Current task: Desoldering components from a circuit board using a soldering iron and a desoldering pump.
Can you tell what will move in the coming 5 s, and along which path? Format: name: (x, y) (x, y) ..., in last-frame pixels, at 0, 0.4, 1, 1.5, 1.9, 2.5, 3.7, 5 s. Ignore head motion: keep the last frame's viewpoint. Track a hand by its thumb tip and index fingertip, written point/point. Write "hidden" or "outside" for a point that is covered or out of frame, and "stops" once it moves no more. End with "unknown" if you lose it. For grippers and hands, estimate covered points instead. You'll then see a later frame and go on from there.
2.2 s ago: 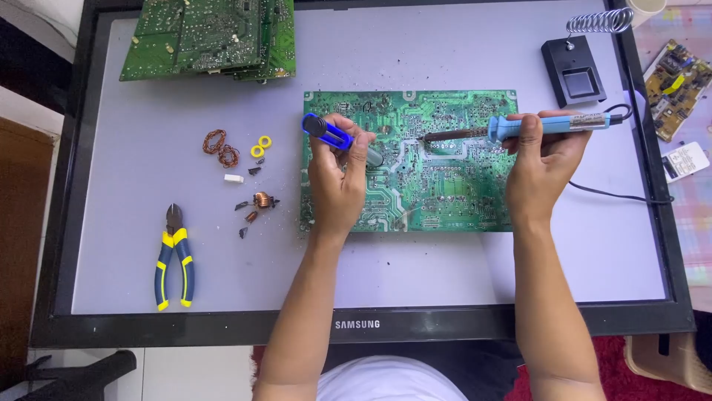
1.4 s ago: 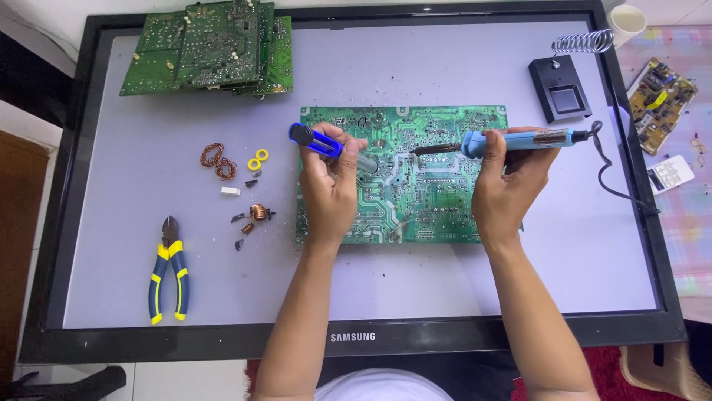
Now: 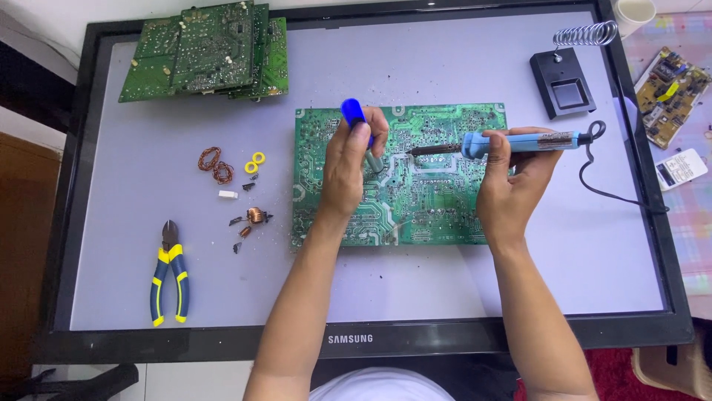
light blue soldering iron: (479, 145) (480, 145) (501, 143) (505, 141) (491, 141) (493, 143) (498, 134) (502, 102)
blue and grey desoldering pump: (362, 131) (356, 125) (386, 109) (400, 122) (332, 127) (340, 149) stops
left hand: (360, 129)/(389, 133) (362, 125)/(374, 108) (405, 109)/(394, 90) (414, 125)/(418, 119) (346, 115)/(349, 115) (322, 132)/(356, 158) (357, 145)/(350, 131) (350, 139)/(352, 131)
right hand: (495, 133)/(516, 132) (499, 133)/(516, 132) (529, 133)/(542, 132) (538, 129)/(551, 130) (520, 124)/(531, 126) (511, 124)/(535, 137) (519, 120)/(525, 128) (516, 79)/(530, 82)

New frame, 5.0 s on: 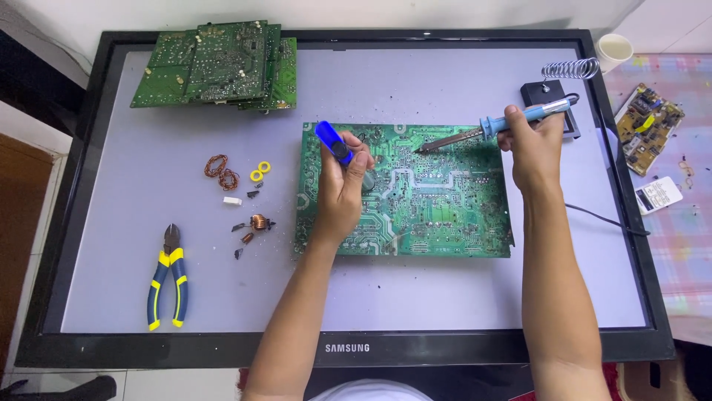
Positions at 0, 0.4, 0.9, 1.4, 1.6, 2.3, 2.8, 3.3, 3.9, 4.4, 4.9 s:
light blue soldering iron: (497, 125) (481, 110) (480, 99) (492, 115) (498, 128) (499, 148) (498, 153) (515, 154) (528, 152) (501, 154) (470, 160)
blue and grey desoldering pump: (346, 157) (340, 157) (337, 154) (339, 154) (339, 155) (336, 139) (370, 122) (396, 118) (418, 122) (334, 149) (333, 176)
left hand: (360, 151)/(361, 144) (355, 152)/(355, 145) (352, 152)/(354, 147) (353, 151)/(354, 145) (353, 151)/(354, 145) (353, 136)/(346, 128) (387, 119)/(380, 110) (413, 118)/(403, 110) (428, 126)/(424, 112) (346, 138)/(346, 136) (306, 162)/(350, 189)
right hand: (510, 105)/(523, 108) (492, 86)/(501, 90) (490, 77)/(506, 74) (511, 93)/(527, 94) (521, 107)/(540, 112) (524, 132)/(539, 139) (523, 138)/(540, 144) (543, 137)/(559, 142) (560, 139)/(578, 151) (530, 137)/(543, 142) (496, 143)/(513, 146)

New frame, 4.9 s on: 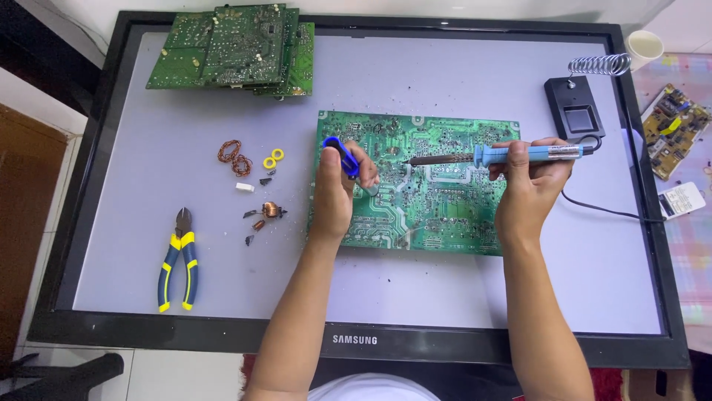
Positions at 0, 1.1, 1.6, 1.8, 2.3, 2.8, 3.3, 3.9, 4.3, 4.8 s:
light blue soldering iron: (491, 156) (479, 157) (473, 157) stops
blue and grey desoldering pump: (350, 166) (333, 154) (329, 153) (328, 153) (329, 155) (331, 156) (336, 147) (339, 121) (338, 128) (342, 130)
left hand: (324, 150)/(366, 180) (348, 154)/(338, 137) (345, 149)/(335, 138) (344, 149)/(333, 141) (345, 149)/(337, 141) (348, 151)/(339, 143) (351, 150)/(340, 131) (357, 121)/(344, 101) (357, 128)/(344, 107) (361, 134)/(350, 113)
right hand: (520, 139)/(537, 142) (505, 141)/(520, 143) (498, 141)/(513, 143) (502, 142)/(519, 142) (503, 142)/(519, 144) (489, 144)/(510, 148) (495, 135)/(511, 141) (491, 136)/(509, 140) (497, 135)/(510, 140) (497, 139)/(511, 142)

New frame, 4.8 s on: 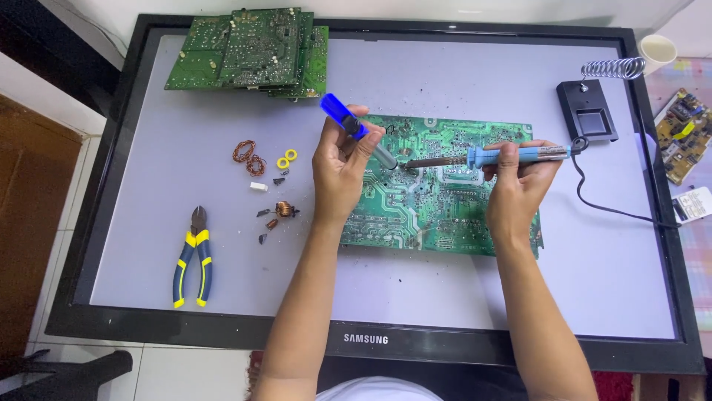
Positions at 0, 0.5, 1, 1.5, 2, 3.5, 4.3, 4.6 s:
light blue soldering iron: (484, 157) (482, 156) (486, 163) (487, 163) (489, 159) (520, 156) (494, 161) (489, 159)
blue and grey desoldering pump: (358, 130) (354, 129) (353, 129) (357, 130) (354, 130) (389, 144) (359, 164) (368, 157)
left hand: (377, 133)/(366, 113) (373, 132)/(361, 112) (372, 132)/(359, 111) (376, 132)/(363, 112) (374, 132)/(362, 112) (407, 150)/(400, 138) (332, 150)/(373, 172) (359, 150)/(388, 169)
right hand: (510, 141)/(524, 143) (508, 141)/(522, 142) (508, 147)/(526, 155) (513, 146)/(528, 152) (509, 141)/(529, 145) (551, 141)/(571, 151) (521, 143)/(536, 145) (514, 144)/(529, 145)

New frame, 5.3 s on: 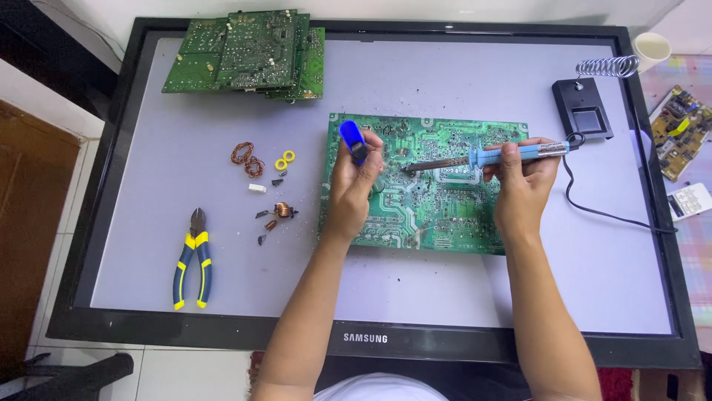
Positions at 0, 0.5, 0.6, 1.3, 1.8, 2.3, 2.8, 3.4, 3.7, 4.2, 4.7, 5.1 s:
blue and grey desoldering pump: (360, 155) (346, 149) (345, 149) (347, 151) stops
left hand: (374, 155)/(382, 145) (362, 145)/(358, 134) (362, 145)/(357, 134) (371, 154)/(362, 135) (367, 154)/(360, 136) (370, 156)/(363, 136) (367, 153)/(361, 136) (372, 154)/(364, 137) stops
right hand: (511, 141)/(524, 143) (507, 138)/(519, 137) (507, 137)/(519, 135) (506, 139)/(520, 136) (506, 141)/(521, 137) (509, 141)/(524, 138) (501, 143)/(518, 141) (511, 141)/(523, 141) (509, 142)/(521, 140) (507, 142)/(521, 142) (511, 152)/(519, 157) (504, 147)/(516, 148)

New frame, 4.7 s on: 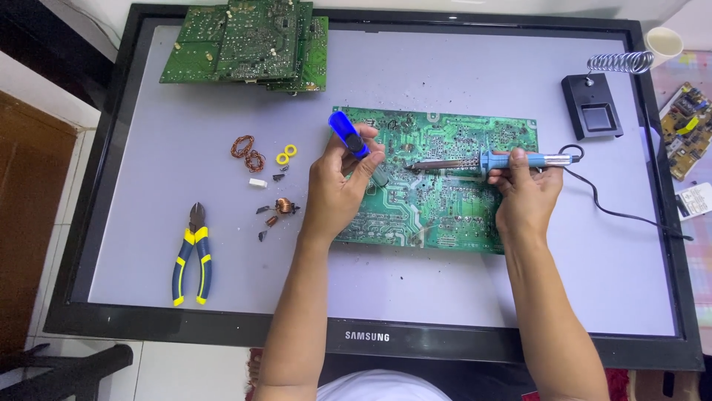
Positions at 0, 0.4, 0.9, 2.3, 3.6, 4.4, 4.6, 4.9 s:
light blue soldering iron: (497, 162) (488, 159) (494, 158) (482, 167) (503, 160) (480, 159) stops
blue and grey desoldering pump: (358, 148) (357, 149) (359, 150) (356, 144) (366, 148) (358, 169) (357, 165) (361, 164)
left hand: (380, 153)/(374, 136) (379, 153)/(372, 136) (381, 154)/(375, 136) (376, 145)/(367, 126) (384, 150)/(379, 140) (340, 157)/(375, 175) (352, 158)/(375, 155) (358, 161)/(381, 153)
right hand: (519, 149)/(527, 154) (513, 144)/(525, 145) (520, 146)/(535, 148) (494, 156)/(523, 155) (529, 149)/(549, 150) (502, 150)/(518, 150) (511, 148)/(526, 147) (505, 148)/(518, 148)

